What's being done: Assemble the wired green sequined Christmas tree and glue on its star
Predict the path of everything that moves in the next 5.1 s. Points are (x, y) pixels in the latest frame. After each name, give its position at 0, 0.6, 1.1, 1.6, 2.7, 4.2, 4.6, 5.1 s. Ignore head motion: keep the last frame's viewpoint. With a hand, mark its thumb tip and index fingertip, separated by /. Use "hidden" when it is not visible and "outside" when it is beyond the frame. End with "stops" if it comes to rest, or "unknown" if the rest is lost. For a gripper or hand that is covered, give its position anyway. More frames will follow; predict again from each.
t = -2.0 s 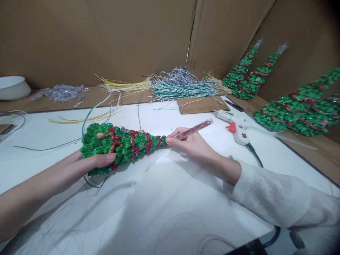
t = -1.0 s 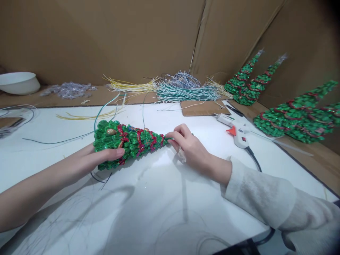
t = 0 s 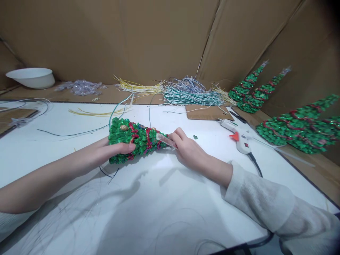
reddish metal tweezers: (167, 141) (174, 132) (173, 131) (171, 133) (208, 107) (199, 157) (200, 149) (198, 139)
left hand: (136, 145)/(143, 136) (139, 144)/(146, 136) (140, 145)/(145, 136) (139, 144)/(144, 138) (139, 144)/(144, 135) (129, 141)/(138, 140) stops
right hand: (178, 145)/(169, 144) (174, 140)/(175, 143) (174, 141)/(176, 146) (175, 143)/(177, 145) (202, 111)/(202, 122) (181, 152)/(178, 152) (180, 145)/(179, 147) (181, 135)/(182, 141)

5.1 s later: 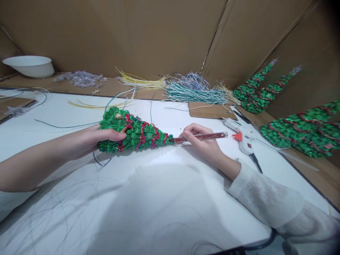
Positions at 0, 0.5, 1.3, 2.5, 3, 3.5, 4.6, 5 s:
reddish metal tweezers: (201, 137) (203, 141) (203, 149) (201, 157) (202, 151) (203, 148) (204, 145) (207, 146)
right hand: (183, 132)/(183, 138) (183, 136)/(183, 139) (178, 144)/(176, 144) (177, 149)/(180, 148) (177, 146)/(183, 147) (177, 145)/(186, 148) (179, 139)/(186, 143) (187, 135)/(184, 137)

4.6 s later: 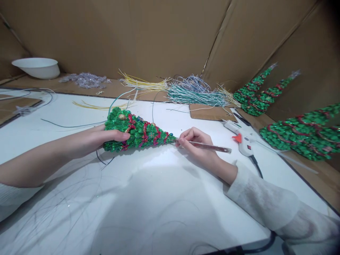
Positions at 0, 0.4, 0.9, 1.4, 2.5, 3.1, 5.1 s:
reddish metal tweezers: (205, 146) (207, 147) (218, 140) (202, 150) (198, 150) (195, 154) (183, 159)
left hand: (130, 136)/(139, 135) (131, 135)/(140, 133) (131, 135)/(136, 130) (132, 146)/(143, 139) (99, 121)/(105, 144) (99, 109)/(101, 123) unknown
right hand: (179, 140)/(187, 144) (188, 136)/(185, 137) (212, 125)/(187, 128) (179, 139)/(178, 142) (177, 143)/(174, 141) (179, 132)/(172, 122) (169, 143)/(161, 139)

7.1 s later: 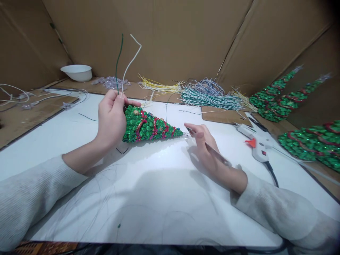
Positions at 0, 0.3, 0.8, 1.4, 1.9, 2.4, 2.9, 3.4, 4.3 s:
reddish metal tweezers: (209, 149) (208, 148) (206, 147) (205, 147) (201, 151) (199, 146) (191, 139) (202, 135) (202, 137)
left hand: (124, 98)/(127, 102) (125, 95)/(128, 101) (128, 94)/(130, 103) (128, 96)/(130, 103) (129, 96)/(132, 105) (130, 97)/(134, 106) (130, 98)/(136, 107) (128, 96)/(132, 103) (127, 108)/(125, 104)
right hand: (198, 130)/(185, 125) (187, 134)/(180, 134) (186, 137)/(183, 140) (183, 133)/(184, 138) (183, 138)/(185, 138) (181, 136)/(184, 136) (176, 136)/(180, 133) (182, 130)/(185, 134) (181, 131)/(180, 139)

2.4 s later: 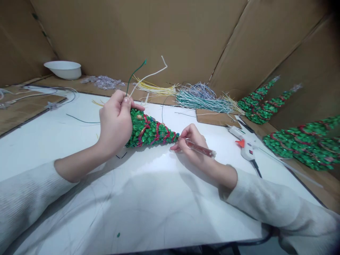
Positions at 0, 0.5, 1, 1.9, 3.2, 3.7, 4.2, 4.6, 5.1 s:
reddish metal tweezers: (198, 147) (190, 141) (199, 136) (199, 139) (197, 142) (195, 144) (193, 144) (192, 139) (182, 133)
left hand: (130, 99)/(134, 108) (130, 100)/(136, 109) (127, 97)/(130, 105) (125, 109)/(124, 106) (122, 103)/(126, 106) (122, 98)/(128, 107) (137, 102)/(142, 107) (136, 99)/(142, 104) (136, 96)/(142, 103)
right hand: (180, 138)/(183, 138) (175, 138)/(179, 135) (180, 132)/(183, 136) (179, 133)/(177, 141) (178, 134)/(180, 145) (178, 137)/(180, 148) (177, 137)/(178, 147) (176, 133)/(178, 144) (171, 132)/(176, 139)

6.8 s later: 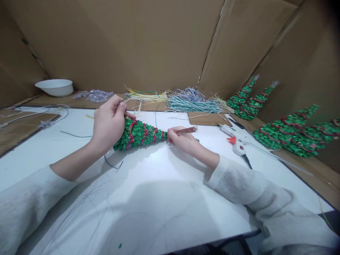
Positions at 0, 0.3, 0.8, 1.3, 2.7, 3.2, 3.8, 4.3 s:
green sequined Christmas tree with wires: (138, 134) (137, 134) (135, 134) (137, 134) (135, 134) (136, 134) (136, 137) (131, 137)
reddish metal tweezers: (184, 131) (175, 127) (161, 127) (187, 126) (160, 128) (188, 121) (179, 148) (179, 149)
left hand: (125, 105)/(127, 113) (124, 105)/(128, 112) (125, 105)/(128, 112) (125, 104)/(127, 112) (125, 105)/(128, 112) (126, 103)/(128, 111) (126, 103)/(128, 109) (98, 113)/(103, 116)
right hand: (169, 131)/(171, 143) (165, 130)/(168, 140) (158, 131)/(161, 139) (171, 130)/(170, 140) (158, 132)/(160, 139) (175, 121)/(171, 129) (164, 151)/(166, 145) (165, 146)/(168, 140)

